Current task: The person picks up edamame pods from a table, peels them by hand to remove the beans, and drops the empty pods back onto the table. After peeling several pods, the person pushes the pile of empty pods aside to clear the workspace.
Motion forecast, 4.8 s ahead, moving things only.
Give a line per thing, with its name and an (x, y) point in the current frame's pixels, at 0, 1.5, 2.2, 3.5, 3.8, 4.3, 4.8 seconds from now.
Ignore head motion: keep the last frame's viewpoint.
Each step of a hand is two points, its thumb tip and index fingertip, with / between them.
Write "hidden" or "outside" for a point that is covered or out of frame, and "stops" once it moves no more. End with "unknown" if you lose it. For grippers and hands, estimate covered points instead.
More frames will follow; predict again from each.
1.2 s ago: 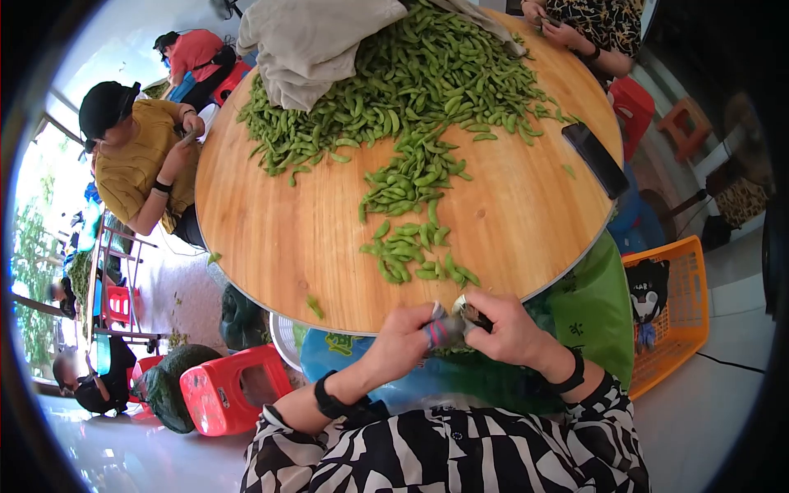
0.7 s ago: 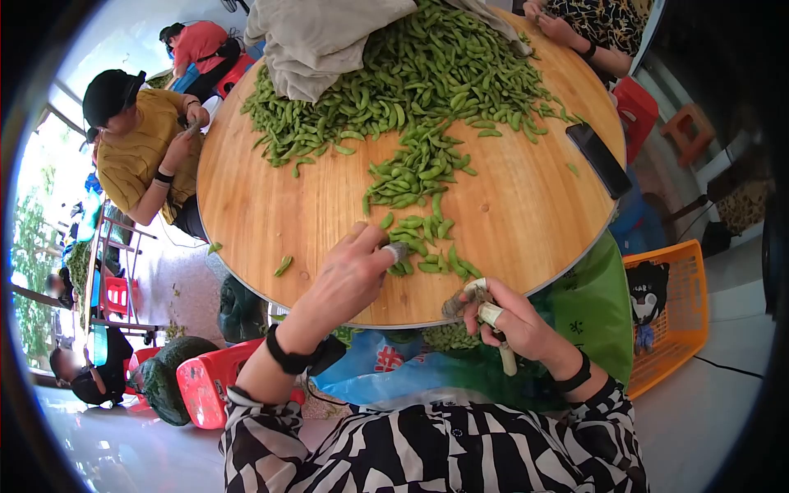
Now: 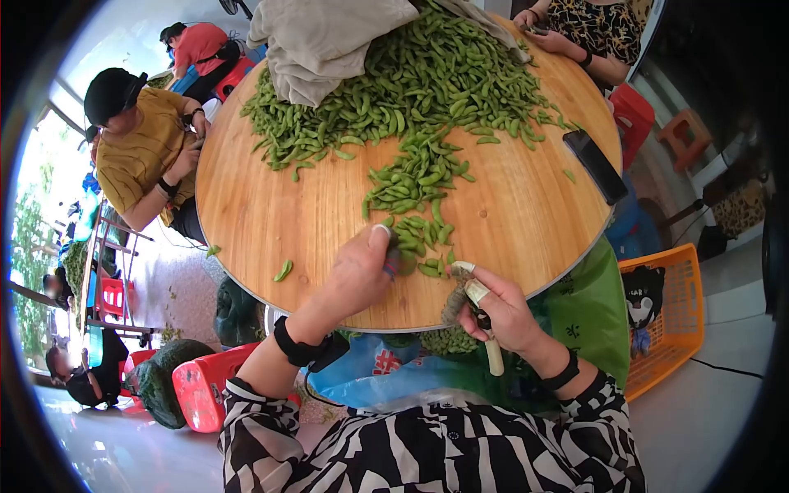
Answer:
small knife with cream handle: (489, 339) (491, 343) (489, 350) (489, 312) (484, 321) (486, 311) (484, 318)
handful of green edamame pods: (402, 263) (464, 266) (458, 271) (464, 317) (454, 323) stops
left hand: (390, 255)/(387, 243) (440, 276)/(446, 257) (443, 288)/(452, 263) (448, 339)/(445, 325) (428, 339)/(437, 325) (427, 338)/(430, 328) (436, 336)/(444, 318)
right hand: (473, 287)/(449, 273) (484, 282)/(458, 255) (481, 280)/(449, 263) (483, 317)/(482, 301) (477, 326)/(477, 311) (476, 327)/(470, 322) (470, 333)/(466, 326)

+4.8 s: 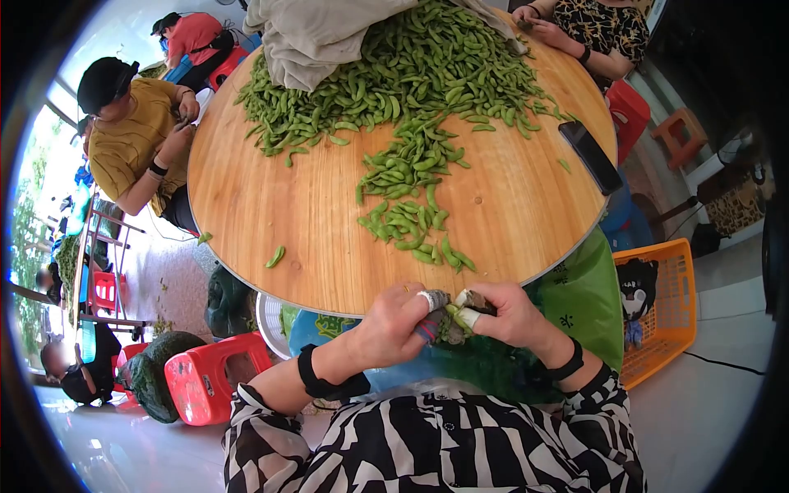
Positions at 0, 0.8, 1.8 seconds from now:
small knife with cream handle: (480, 303) (486, 317) (495, 332)
handful of green edamame pods: (451, 312) (435, 347) (451, 253)
left hand: (431, 322)/(440, 303) (418, 349)/(412, 337) (441, 270)/(443, 254)
right hand: (466, 318)/(461, 312) (471, 332)/(475, 314) (482, 275)/(453, 250)

